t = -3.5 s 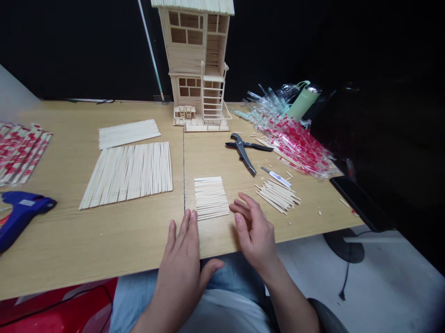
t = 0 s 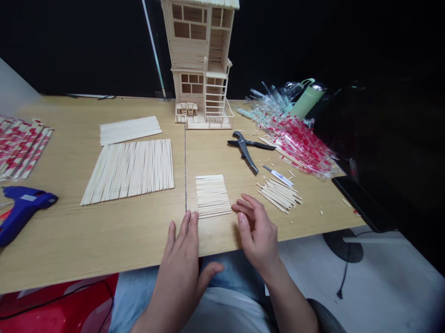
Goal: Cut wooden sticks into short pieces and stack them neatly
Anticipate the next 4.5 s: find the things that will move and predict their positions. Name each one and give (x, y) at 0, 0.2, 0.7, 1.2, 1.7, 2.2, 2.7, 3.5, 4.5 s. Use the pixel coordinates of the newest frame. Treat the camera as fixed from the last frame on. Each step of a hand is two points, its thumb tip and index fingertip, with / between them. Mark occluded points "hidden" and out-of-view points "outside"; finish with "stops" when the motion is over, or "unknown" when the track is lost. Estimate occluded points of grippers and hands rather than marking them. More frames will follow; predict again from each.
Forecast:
right hand: (241, 216)/(243, 196) (240, 215)/(242, 196) (237, 215)/(239, 195) (237, 215)/(239, 195) (237, 216)/(238, 194) (237, 217)/(234, 203) (229, 220)/(224, 219) (227, 221)/(223, 218) (225, 224)/(218, 221)

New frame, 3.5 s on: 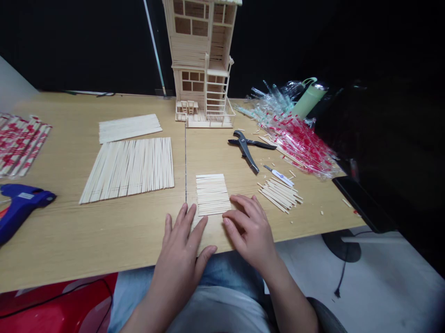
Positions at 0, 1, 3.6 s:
right hand: (228, 220)/(224, 217) (225, 223)/(218, 221) (211, 192)/(210, 175)

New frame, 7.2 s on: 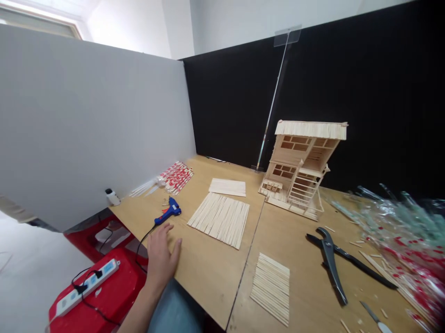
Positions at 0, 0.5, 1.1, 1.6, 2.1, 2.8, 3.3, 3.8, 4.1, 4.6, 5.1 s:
loose bunch of short wooden sticks: outside outside outside outside outside outside outside outside outside (340, 323) outside
large panel of long wooden sticks: (220, 218) (220, 218) (220, 218) (220, 218) (215, 209) (219, 193) stops
narrow panel of long wooden sticks: (227, 187) (227, 187) (227, 187) (227, 187) (228, 184) (230, 174) stops
left hand: (178, 239)/(173, 228) (209, 255)/(212, 239) (207, 260)/(212, 255) (207, 259)/(211, 255) (210, 258)/(211, 256) (211, 259)/(212, 254) unknown

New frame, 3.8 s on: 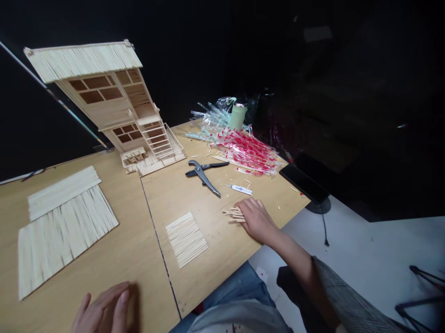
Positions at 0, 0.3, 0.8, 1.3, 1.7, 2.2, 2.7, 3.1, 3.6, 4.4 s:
loose bunch of short wooden sticks: (238, 214) (231, 213) (225, 210) (242, 196) (228, 208) (118, 314) (116, 308) (120, 293) (114, 302) (109, 312)
right hand: (237, 216)/(235, 210) (238, 211)/(234, 213) (234, 209)/(230, 208) (235, 194)/(234, 193) (224, 212)/(220, 204) (122, 304)/(121, 304) (113, 319)/(101, 295) (148, 321)/(127, 297) (139, 332)/(118, 311) outside/(109, 332)

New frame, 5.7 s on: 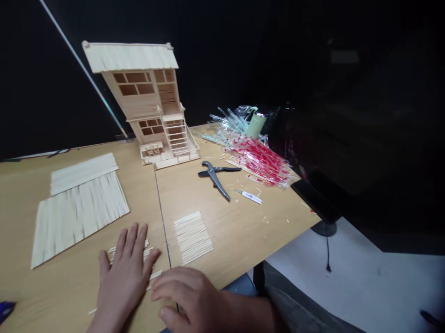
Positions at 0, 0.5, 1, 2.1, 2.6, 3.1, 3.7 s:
small white craft knife: (250, 196) (246, 194) (240, 208) (248, 206) (242, 210) (231, 192) (242, 206)
right hand: (165, 308)/(152, 297) (251, 196)/(247, 192) (244, 212)/(243, 211) (254, 206)/(248, 201) (249, 206)/(244, 204) (236, 195)/(235, 194) (248, 208)/(248, 208)

